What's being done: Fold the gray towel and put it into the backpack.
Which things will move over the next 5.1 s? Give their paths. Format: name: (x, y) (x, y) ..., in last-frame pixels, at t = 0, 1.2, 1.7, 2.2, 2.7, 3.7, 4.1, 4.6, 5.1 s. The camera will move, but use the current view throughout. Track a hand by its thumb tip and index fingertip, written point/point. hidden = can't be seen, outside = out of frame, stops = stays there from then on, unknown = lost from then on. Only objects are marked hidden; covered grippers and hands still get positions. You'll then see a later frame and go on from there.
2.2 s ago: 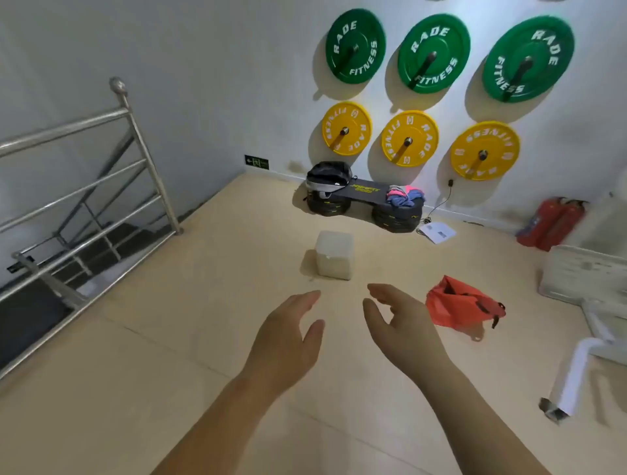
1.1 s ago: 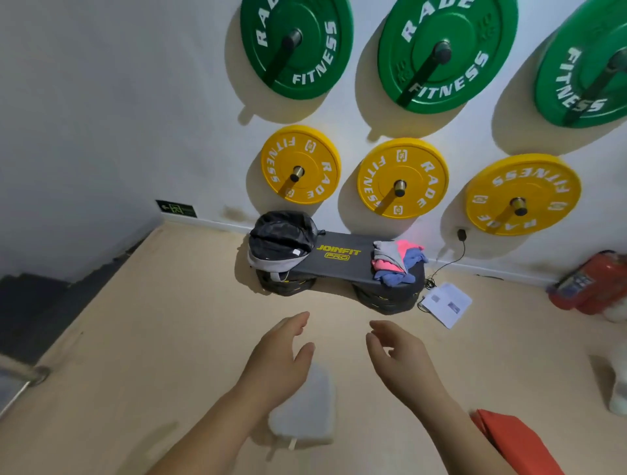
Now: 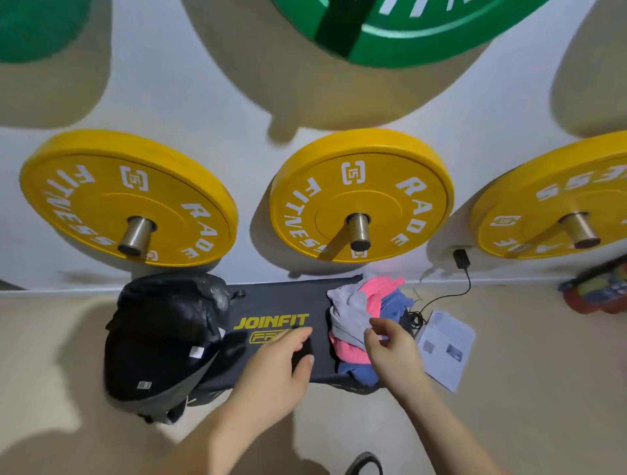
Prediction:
gray towel: (350, 313) (315, 334) (279, 385) (286, 367) (275, 384) (281, 390) (278, 383) (271, 362) (270, 389)
left hand: (308, 357)/(309, 328) (272, 350)/(271, 329) (249, 369)/(252, 376) (228, 369)/(229, 370) (260, 370)/(261, 376) (262, 368)/(265, 358) (260, 364)/(260, 369) (226, 340)/(229, 342) (261, 364)/(259, 372)
right hand: (368, 332)/(366, 325) (293, 326)/(295, 329) (270, 376)/(286, 367) (327, 340)/(326, 350) (266, 363)/(268, 372) (267, 366)/(263, 370) (280, 371)/(278, 375) (293, 355)/(287, 358) (268, 365)/(274, 373)

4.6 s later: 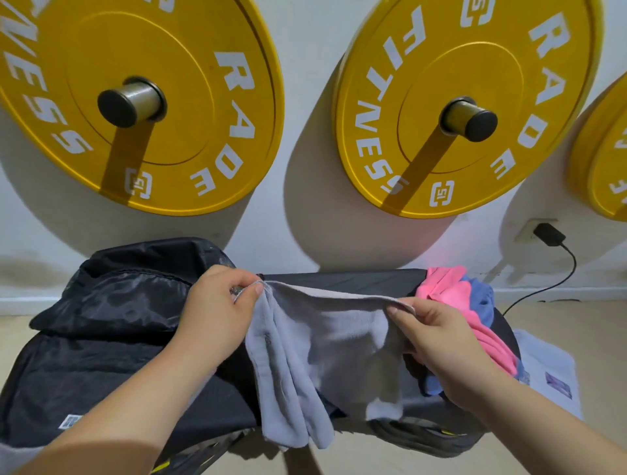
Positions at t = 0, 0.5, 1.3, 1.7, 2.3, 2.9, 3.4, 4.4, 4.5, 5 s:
gray towel: (323, 357) (335, 404) (340, 411) (332, 409) (332, 405) (313, 369) (364, 333) (358, 362) (357, 358) (346, 349)
left hand: (254, 284)/(262, 287) (336, 312)/(332, 332) (338, 318)/(362, 320) (341, 326)/(353, 323) (336, 322)/(354, 322) (278, 279)/(292, 273) (254, 280)/(267, 274) (296, 312)/(284, 306) (289, 306)/(286, 302) (259, 289)/(269, 284)
right hand: (388, 308)/(377, 314) (351, 313)/(361, 337) (349, 320)/(340, 325) (361, 353)/(328, 328) (347, 329)/(359, 336) (383, 367)/(405, 371) (451, 281)/(450, 294) (468, 294)/(462, 310) (467, 296)/(457, 312) (456, 293)/(456, 299)

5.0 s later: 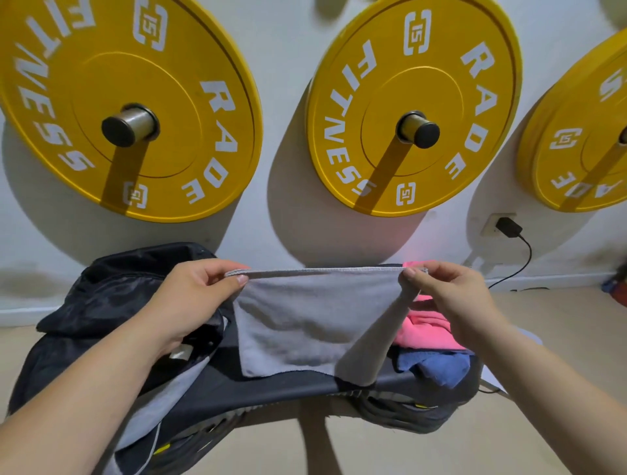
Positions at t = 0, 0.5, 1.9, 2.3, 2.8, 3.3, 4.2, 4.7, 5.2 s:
gray towel: (315, 321) (316, 348) (305, 357) (304, 347) (305, 350) (304, 350) (305, 347) (304, 346) (314, 336)
left hand: (243, 275)/(250, 271) (238, 276)/(247, 279) (242, 357)/(240, 365) (252, 324)/(252, 331) (261, 326)/(262, 321) (250, 321)/(258, 306) (254, 325)/(257, 313) (248, 329)/(253, 320) (280, 308)/(273, 294)
right hand: (405, 272)/(405, 277) (401, 262)/(398, 270) (372, 345)/(377, 351) (353, 316)/(357, 321) (342, 319)/(350, 321) (342, 321)/(347, 321) (343, 312)/(344, 310) (342, 322)/(345, 319) (341, 339)/(355, 347)

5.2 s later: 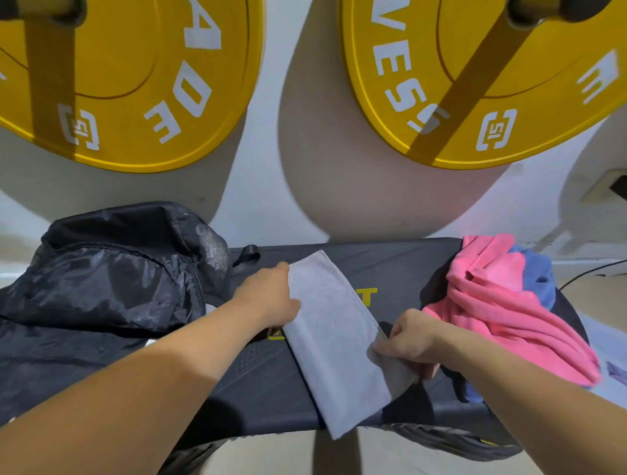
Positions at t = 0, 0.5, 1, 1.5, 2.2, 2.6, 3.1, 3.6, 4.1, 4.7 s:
gray towel: (340, 341) (300, 329) (295, 326) (294, 320) (290, 328) (289, 328) (288, 323) (289, 316) (288, 314) (293, 335)
left hand: (293, 299)/(284, 278) (266, 296)/(264, 290) (259, 414)/(247, 398) (256, 395)/(268, 389) (264, 370)/(263, 373) (240, 412)/(260, 408) (258, 386)/(274, 377) (247, 368)/(264, 366) (262, 362)/(272, 347) (263, 355)/(262, 351)
right hand: (378, 349)/(399, 362) (334, 364)/(355, 388) (303, 421)/(321, 392) (298, 416)/(309, 378) (320, 366)/(330, 376) (312, 358)/(325, 356) (322, 381)/(332, 381) (318, 346)/(330, 343) (322, 359)/(323, 351) (323, 344)/(325, 345)

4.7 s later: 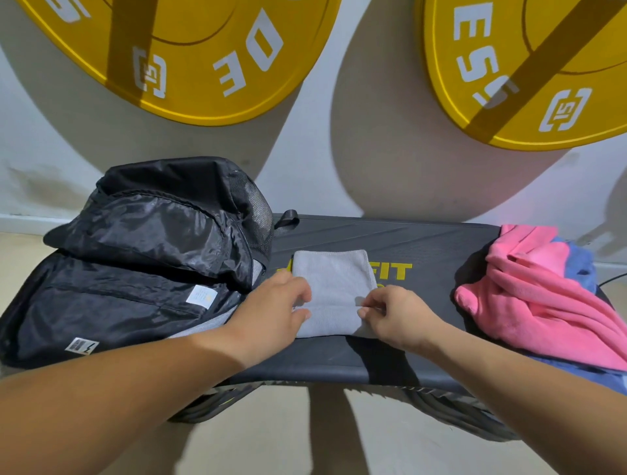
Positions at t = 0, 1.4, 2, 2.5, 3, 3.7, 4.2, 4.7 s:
gray towel: (334, 294) (331, 300) (331, 316) (331, 321) (335, 330) (246, 302) (184, 318) (196, 285)
left hand: (306, 309)/(306, 304) (290, 335)/(311, 314) (301, 295)/(312, 289) (315, 325)/(312, 310) (320, 346)/(323, 318) (241, 309)/(244, 289) (172, 336)/(173, 319) (198, 278)/(196, 281)
right hand: (362, 306)/(363, 307) (349, 317)/(367, 309) (362, 298)/(358, 299) (357, 304)/(352, 305) (366, 338)/(349, 312) (266, 263)/(274, 262) (228, 290)/(237, 279) (221, 247)/(227, 258)

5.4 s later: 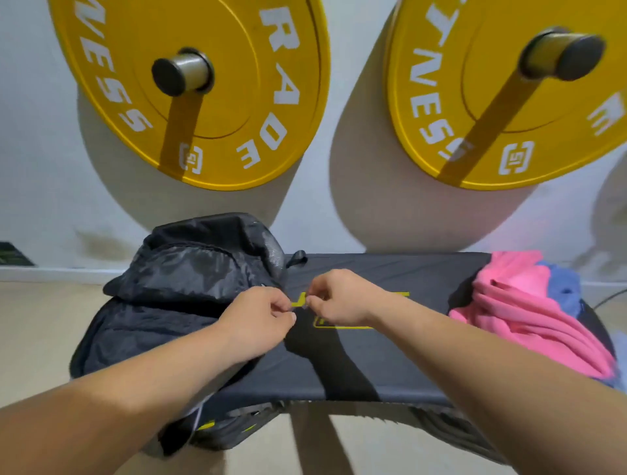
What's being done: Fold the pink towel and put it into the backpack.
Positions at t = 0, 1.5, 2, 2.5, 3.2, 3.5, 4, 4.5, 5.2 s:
pink towel: (529, 313) (390, 351) (410, 359) (415, 381) (404, 393) (411, 365) (404, 362) (408, 392) (391, 354)
left hand: (291, 314)/(290, 318) (421, 285)/(448, 273) (471, 305)/(440, 350) (365, 365)/(348, 359) (405, 319)/(414, 294) (382, 357)/(369, 344) (356, 286)/(344, 294) (421, 327)/(431, 323) (345, 285)/(340, 285)
right hand: (313, 299)/(314, 307) (437, 269)/(446, 280) (489, 273)/(494, 291) (487, 294)/(507, 315) (414, 310)/(421, 323) (463, 293)/(467, 308) (468, 320)/(478, 310) (428, 323)/(429, 279) (454, 271)/(449, 286)

